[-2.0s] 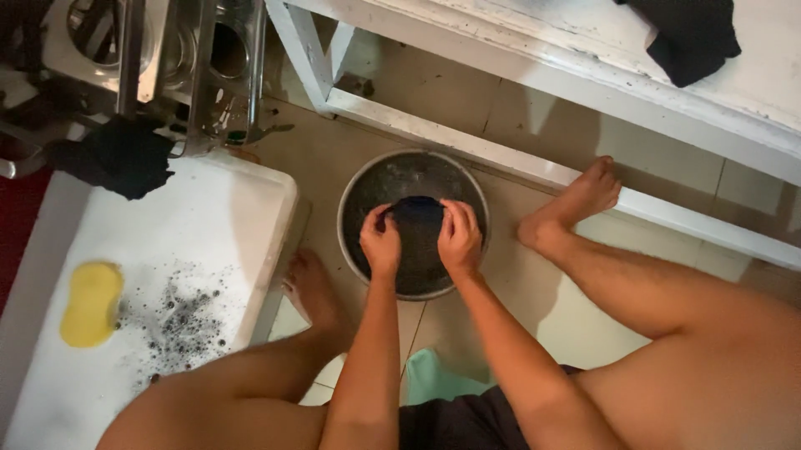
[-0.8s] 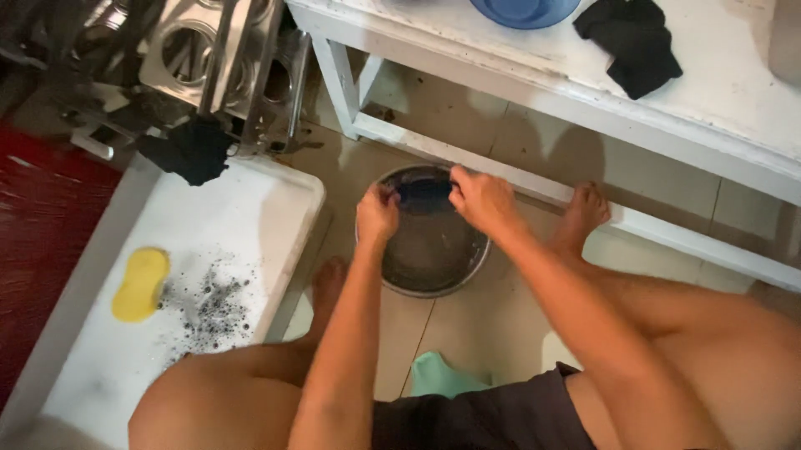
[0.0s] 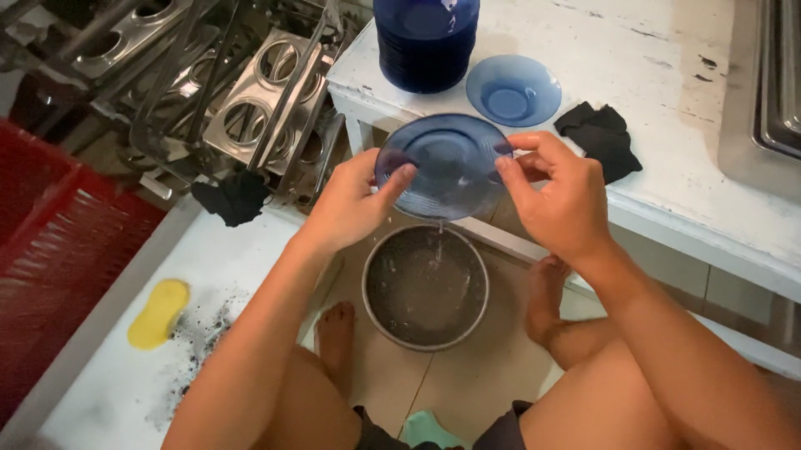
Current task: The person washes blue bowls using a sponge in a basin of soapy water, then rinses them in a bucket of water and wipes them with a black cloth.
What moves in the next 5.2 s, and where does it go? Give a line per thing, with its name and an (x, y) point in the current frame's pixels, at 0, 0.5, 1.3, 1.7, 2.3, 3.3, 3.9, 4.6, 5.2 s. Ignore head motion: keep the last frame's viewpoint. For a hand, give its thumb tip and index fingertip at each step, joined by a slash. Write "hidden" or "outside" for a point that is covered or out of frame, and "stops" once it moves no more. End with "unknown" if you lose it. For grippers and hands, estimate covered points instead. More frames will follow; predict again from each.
blue glass bowl: (443, 166) (424, 119) (415, 105) (434, 108) (446, 116) (453, 120) (398, 97) (426, 118) (472, 142)
left hand: (410, 170)/(408, 173) (327, 109)/(442, 103) (332, 97)/(415, 71) (357, 104)/(432, 97) (371, 109)/(447, 91) (388, 106)/(449, 99) (319, 88)/(395, 63) (358, 95)/(431, 95) (425, 125)/(455, 133)
right hand: (505, 162)/(507, 147) (476, 147)/(493, 117) (418, 179)/(398, 138) (418, 156)/(391, 106) (426, 171)/(402, 126) (406, 178)/(429, 99) (401, 212)/(410, 143) (424, 195)/(437, 125) (535, 116)/(519, 108)

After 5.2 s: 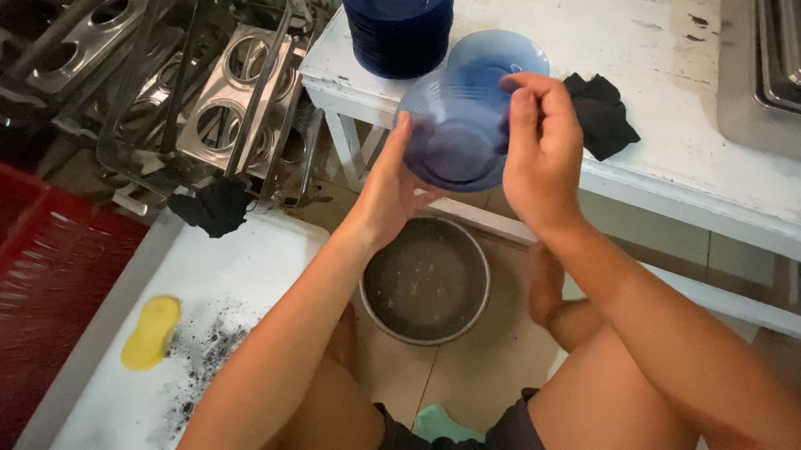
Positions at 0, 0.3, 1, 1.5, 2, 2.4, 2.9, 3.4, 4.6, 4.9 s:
blue glass bowl: (457, 130) (454, 145) (448, 143) (438, 136) (423, 130) (359, 144) (188, 215) (68, 315) (174, 251) (248, 177)
black cloth: (210, 207) (210, 207) (210, 207) (210, 207) (210, 207) (210, 207) (210, 207) (210, 207) (276, 130) (262, 216)
left hand: (403, 116)/(438, 121) (402, 114)/(435, 121) (395, 85)/(407, 113) (370, 87)/(446, 100) (362, 91)/(422, 84) (268, 112)/(345, 103) (64, 212)/(171, 175) outside/(47, 288) (87, 252)/(151, 228) (165, 197)/(236, 171)
right hand: (524, 94)/(505, 87) (473, 124)/(492, 72) (460, 146)/(463, 133) (423, 227)/(430, 187) (465, 138)/(480, 87) (409, 136)/(406, 137) (249, 181)/(246, 181) (189, 236)/(174, 227) (261, 135)/(238, 133) (242, 257)/(238, 220)

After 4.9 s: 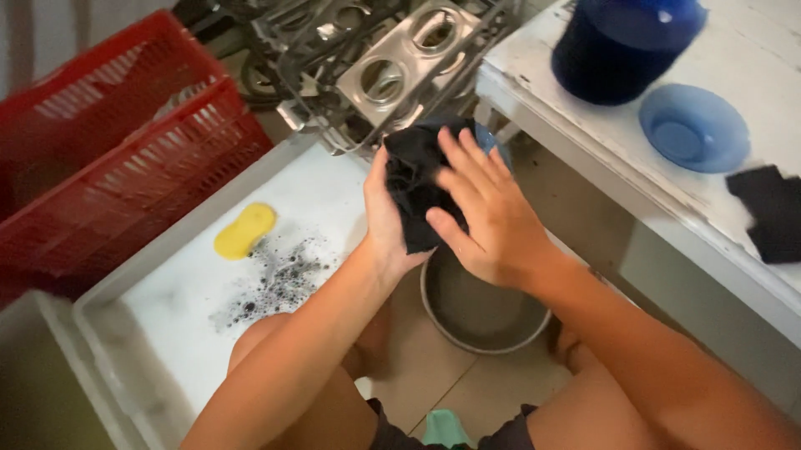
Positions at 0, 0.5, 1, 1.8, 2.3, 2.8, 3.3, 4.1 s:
blue glass bowl: (466, 148) (498, 150) (542, 133) (654, 173) (606, 129) (577, 206) (573, 206) hidden
black cloth: (422, 181) (505, 154) (506, 198) (668, 165) (586, 149) (585, 135) (573, 141) (531, 114)
left hand: (392, 136)/(455, 137) (468, 103)/(516, 109) (499, 84)/(544, 100) (598, 125)/(607, 186) (554, 110)/(587, 115) (570, 112)/(596, 131) (567, 110)/(588, 131) (537, 78)/(558, 104)
right hand: (432, 215)/(437, 181) (500, 198)/(520, 160) (549, 209)/(530, 220) (764, 125)/(718, 173) (596, 184)/(588, 131) (617, 153)/(629, 112) (611, 142)/(629, 86) (552, 150)/(561, 94)

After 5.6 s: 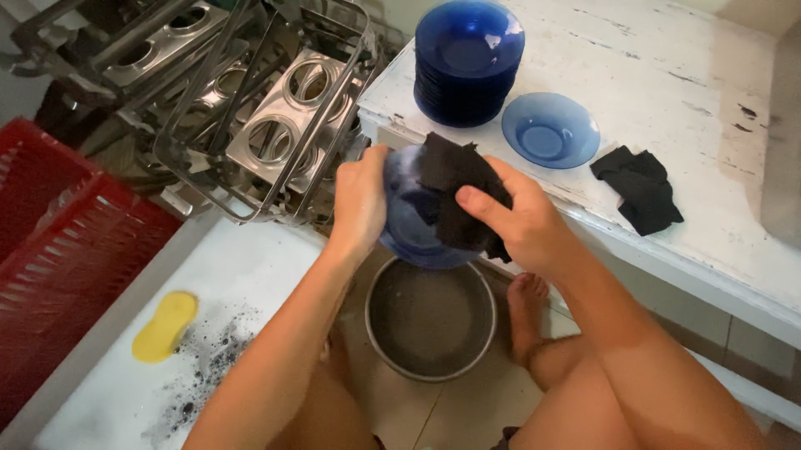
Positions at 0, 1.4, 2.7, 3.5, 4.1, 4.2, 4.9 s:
blue glass bowl: (423, 210) (180, 264) (309, 218) (557, 225) (558, 219) (553, 219) (530, 218)
black cloth: (461, 194) (248, 221) (252, 213) stops
black cloth: (638, 189) (638, 189) (638, 189) (638, 189) (635, 182) (626, 181) (628, 174)
left hand: (391, 153)/(403, 187) (126, 265)/(136, 240) (267, 207)/(280, 198) (541, 181)/(517, 191) (544, 177)/(515, 185) (538, 176)/(512, 184) (512, 176)/(490, 186)
right hand: (449, 187)/(444, 192) (221, 191)/(179, 218) (327, 237)/(320, 214) (557, 251)/(552, 242) (642, 212)/(665, 184) (645, 204)/(651, 185) (648, 214)/(648, 164)

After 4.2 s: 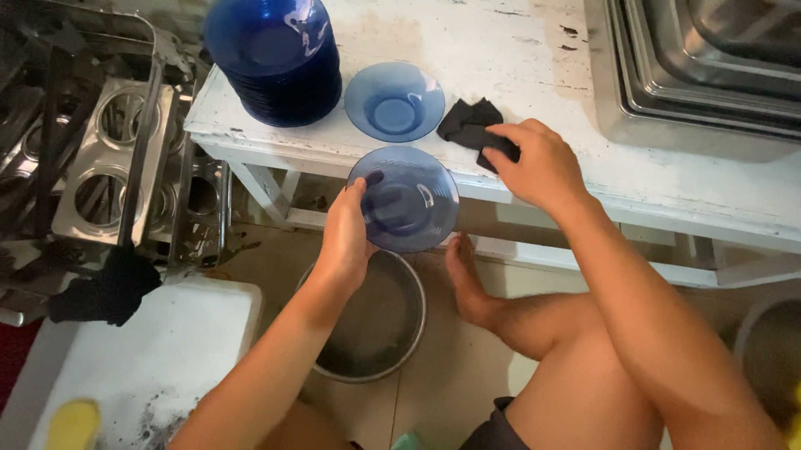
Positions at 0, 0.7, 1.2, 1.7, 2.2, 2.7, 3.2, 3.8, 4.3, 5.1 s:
blue glass bowl: (402, 200) (376, 208) (366, 219) (398, 260) (402, 271) (390, 260) (380, 247) (346, 224) (315, 203) (361, 207)
black cloth: (477, 130) (469, 126) (369, 199) (424, 206) (421, 219) (392, 196) (467, 158) (345, 212) (359, 189) (330, 204)
left hand: (363, 165)/(357, 175) (331, 176)/(333, 184) (311, 186)/(340, 193) (333, 190)/(365, 214) (340, 190)/(376, 214) (319, 181)/(351, 201) (311, 200)/(372, 213) (292, 200)/(349, 204) (252, 189)/(308, 189) (265, 188)/(304, 183)
right hand: (490, 152)/(491, 131) (486, 166)/(473, 116) (392, 220)/(370, 198) (423, 145)/(412, 147) (432, 182)/(407, 154) (400, 191)/(410, 140) (476, 140)/(479, 64) (332, 245)/(333, 182) (336, 248)/(343, 188) (304, 292)/(306, 217)

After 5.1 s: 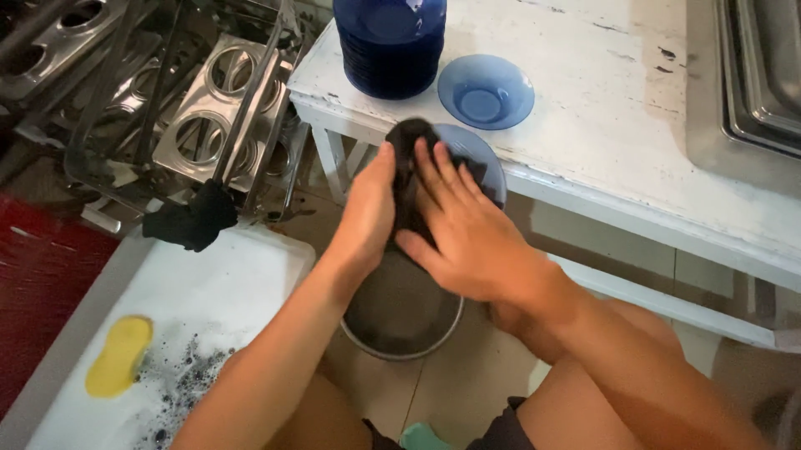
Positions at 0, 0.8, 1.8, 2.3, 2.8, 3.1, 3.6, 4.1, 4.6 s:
blue glass bowl: (461, 169) (440, 195) (414, 191) (401, 168) (380, 165) (400, 171) (433, 182) (437, 226) (434, 237)
black cloth: (418, 169) (464, 118) (442, 154) (431, 140) (404, 151) (408, 156) (474, 150) (468, 195) (448, 197)
left hand: (387, 131)/(408, 140) (389, 155)/(413, 171) (362, 128)/(391, 166) (351, 121)/(378, 143) (340, 119)/(374, 136) (386, 149)/(413, 188) (383, 134)/(397, 184) (417, 138)/(414, 192) (408, 152)/(397, 208)
right hand: (395, 236)/(408, 169) (467, 158)/(450, 126) (449, 171)/(450, 112) (438, 176)/(435, 111) (406, 211)/(404, 138) (411, 185)/(412, 126) (479, 125)/(471, 159) (453, 156)/(465, 189) (440, 180)/(451, 202)

